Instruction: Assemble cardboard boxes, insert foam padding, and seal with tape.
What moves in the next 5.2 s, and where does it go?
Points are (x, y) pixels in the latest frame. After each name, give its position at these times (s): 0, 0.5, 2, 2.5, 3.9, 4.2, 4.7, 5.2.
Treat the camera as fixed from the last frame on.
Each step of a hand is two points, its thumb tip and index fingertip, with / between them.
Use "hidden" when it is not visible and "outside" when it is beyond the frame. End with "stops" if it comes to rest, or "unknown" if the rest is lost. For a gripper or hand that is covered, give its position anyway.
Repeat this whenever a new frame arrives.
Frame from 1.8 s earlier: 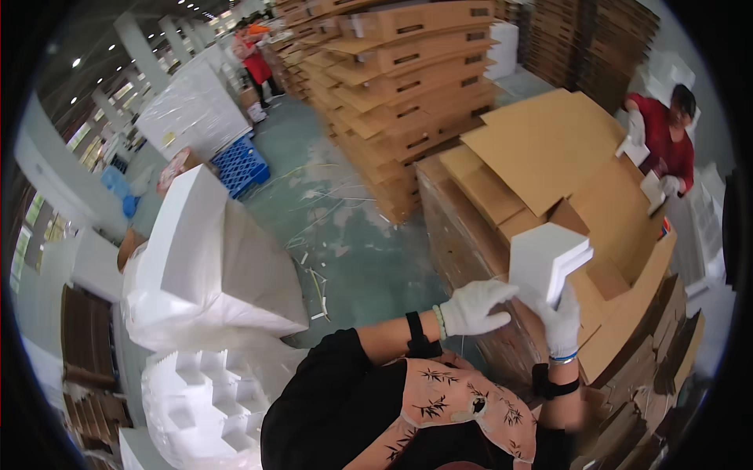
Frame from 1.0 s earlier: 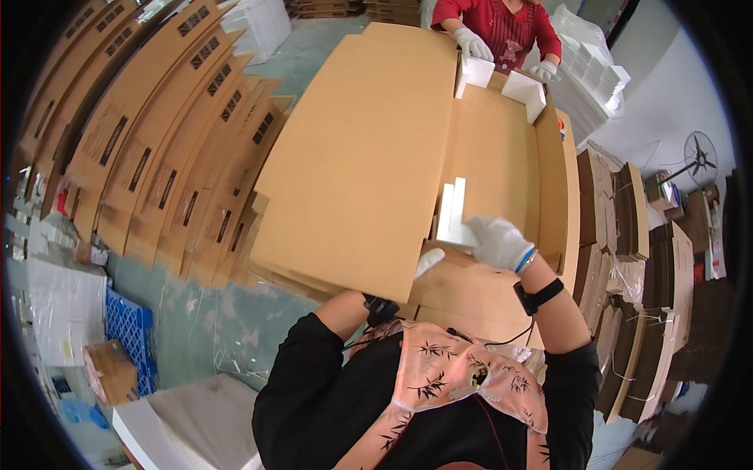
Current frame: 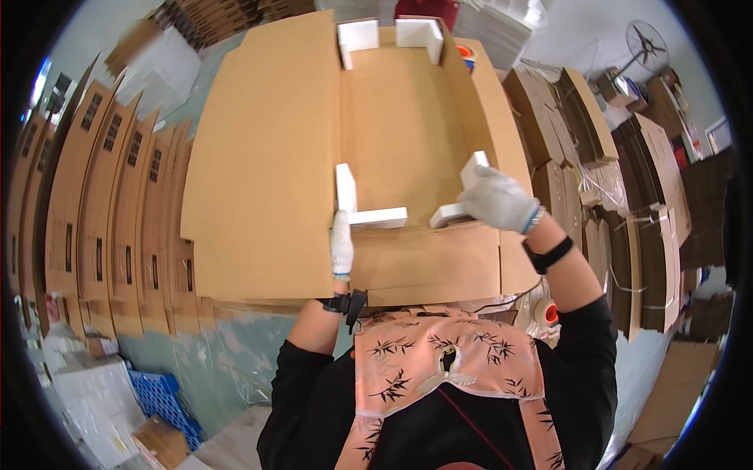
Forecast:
long cardboard strip: hidden hidden (588, 123) (389, 183) (400, 194) (411, 205) (435, 203) (414, 209)
left hand: (339, 213)/(345, 209) (323, 248)/(309, 230) (350, 295)/(358, 282) (227, 179)/(237, 168) (358, 192)/(354, 188) (392, 226)/(400, 200) (392, 229)/(390, 199) (323, 384)/(299, 373)
right hand: (476, 209)/(470, 208) (556, 215)/(567, 192) (632, 253)/(623, 243) (553, 201)/(524, 185) (434, 206)/(432, 192) (438, 194)/(436, 173) (468, 189)/(464, 184) (464, 159)/(461, 142)

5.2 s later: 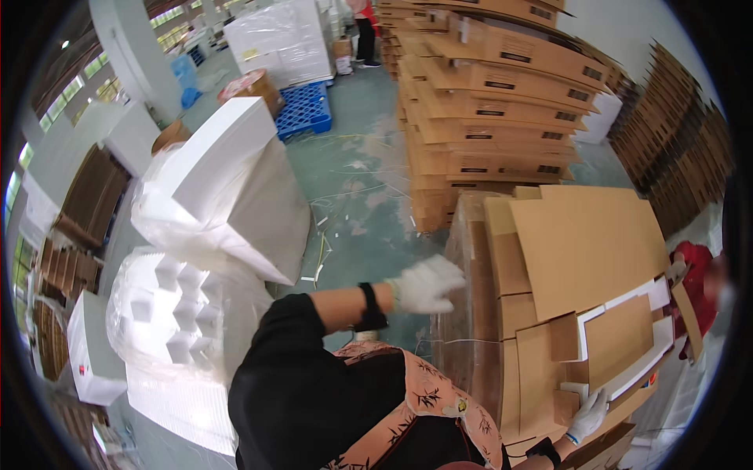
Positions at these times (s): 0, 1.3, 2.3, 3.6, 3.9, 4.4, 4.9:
printed brown cardboard box: (600, 300) (600, 300) (600, 300) (600, 300) (618, 297) (614, 343) (614, 319)
white foam sheet: hidden (207, 121) (645, 326) (615, 340) (615, 340) hidden hidden
left hand: (448, 304)/(461, 282) (191, 167)/(186, 159) (596, 325)/(600, 314) (497, 216)/(493, 225) (550, 190)/(548, 183) (514, 340)/(524, 337) (573, 293)/(575, 293)
right hand: (596, 394)/(603, 391) (427, 366)/(448, 355) (606, 375)/(627, 358) (596, 354)/(605, 358) (594, 387)/(597, 403) (599, 370)/(595, 371) (580, 366)/(586, 363)

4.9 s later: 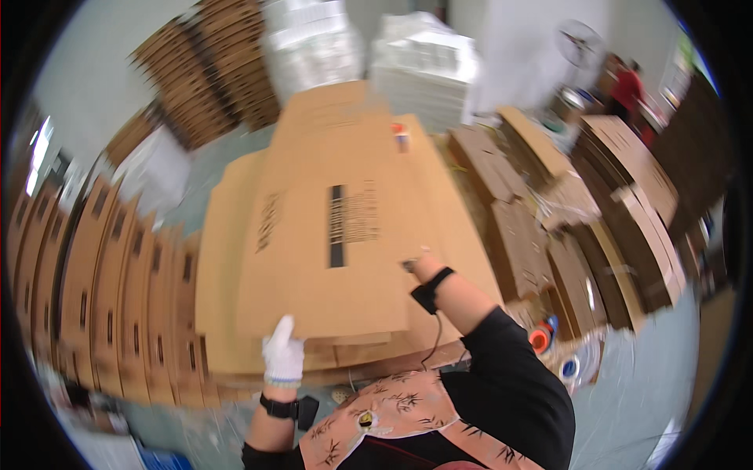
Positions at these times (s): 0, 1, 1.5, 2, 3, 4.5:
white foam corner piece: hidden (51, 321) (52, 353) hidden hidden hidden
printed brown cardboard box: (329, 223) (78, 270) (52, 299) (52, 299) hidden hidden
long cardboard strip: hidden (59, 304) (52, 345) hidden hidden hidden
left hand: (288, 315)/(291, 304) (109, 376)/(106, 360) (75, 384)/(81, 387) (83, 375)/(78, 373) (255, 361)/(239, 361) (229, 358)/(238, 365)
right hand: (380, 260)/(379, 248) (65, 218)/(79, 212) (98, 360)/(84, 320) (155, 453)/(133, 434) (367, 334)/(361, 310) (363, 336)/(357, 312)

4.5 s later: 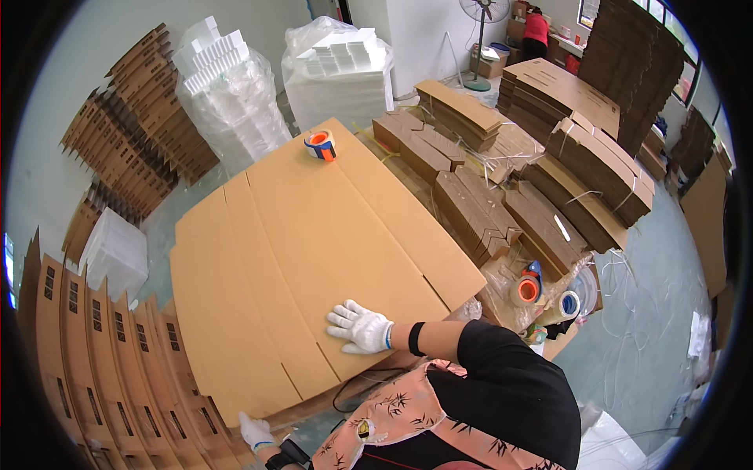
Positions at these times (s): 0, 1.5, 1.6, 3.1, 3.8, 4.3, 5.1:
printed brown cardboard box: (312, 264) (312, 264) (312, 264) (305, 280) (305, 281) (309, 280) (283, 267)
left hand: (238, 412)/(248, 415) (255, 395)/(236, 386) (254, 396)/(235, 387) (233, 412)/(239, 409) (231, 411)/(239, 406) (232, 416)/(238, 413) (208, 398)/(197, 390)
right hand: (347, 348)/(333, 327) (319, 368)/(298, 344) (323, 372)/(303, 348) (331, 384)/(304, 365) (306, 363)/(294, 343) (301, 350)/(310, 341) (307, 339)/(311, 328)

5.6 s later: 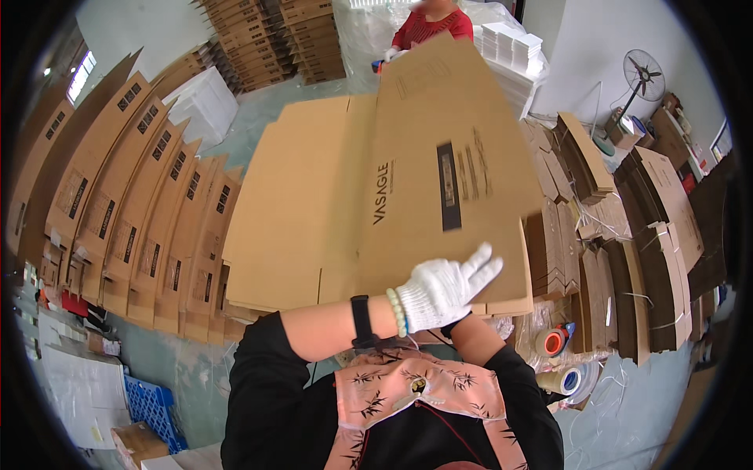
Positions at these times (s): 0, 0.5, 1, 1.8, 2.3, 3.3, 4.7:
printed brown cardboard box: (441, 176) (437, 195) (453, 192) (437, 204) (421, 198) (414, 201) (419, 197)
orange and blue tape dispenser: (552, 341) (552, 341) (552, 341) (552, 341) (552, 341) (546, 254) (432, 329)
left hand: (462, 304)/(488, 257) (385, 248)/(350, 233) (402, 237)/(385, 264) (372, 236)/(376, 247) (374, 232)/(366, 202) (381, 236)/(383, 202) (371, 254)/(399, 229)
right hand: (411, 268)/(407, 258) (439, 279)/(446, 270) (528, 255)/(543, 246) (494, 243)/(498, 227) (476, 240)/(478, 233) (559, 253)/(551, 239) (450, 318)/(451, 304)

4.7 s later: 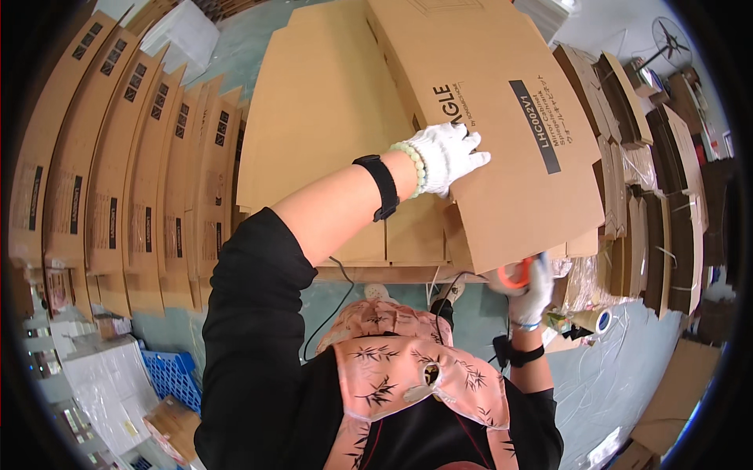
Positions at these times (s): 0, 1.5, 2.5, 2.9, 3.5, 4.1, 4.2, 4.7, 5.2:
printed brown cardboard box: (500, 117) (427, 93) (410, 93) stops
orange and blue tape dispenser: (514, 273) (570, 220) (651, 265) (614, 275) (642, 271) (642, 271) (642, 271) (642, 271) hidden
small cardboard corner piece: hidden hidden hidden hidden hidden (595, 235) (605, 240) (556, 122) (502, 111)
left hand: (445, 183)/(481, 154) (439, 219)/(424, 190) (532, 158)/(532, 126) (526, 167)/(524, 158) (476, 233)/(484, 215) (471, 232)/(479, 214) (456, 216)/(461, 195) (408, 180)/(384, 149) (452, 178)/(427, 151)
right hand: (532, 260)/(529, 243) (535, 201)/(516, 197) (627, 273)/(615, 254) (592, 285)/(597, 278) (584, 230)/(585, 241) (592, 238)/(594, 239) (608, 244)/(610, 242) (563, 140)/(558, 134) (530, 124)/(517, 110)

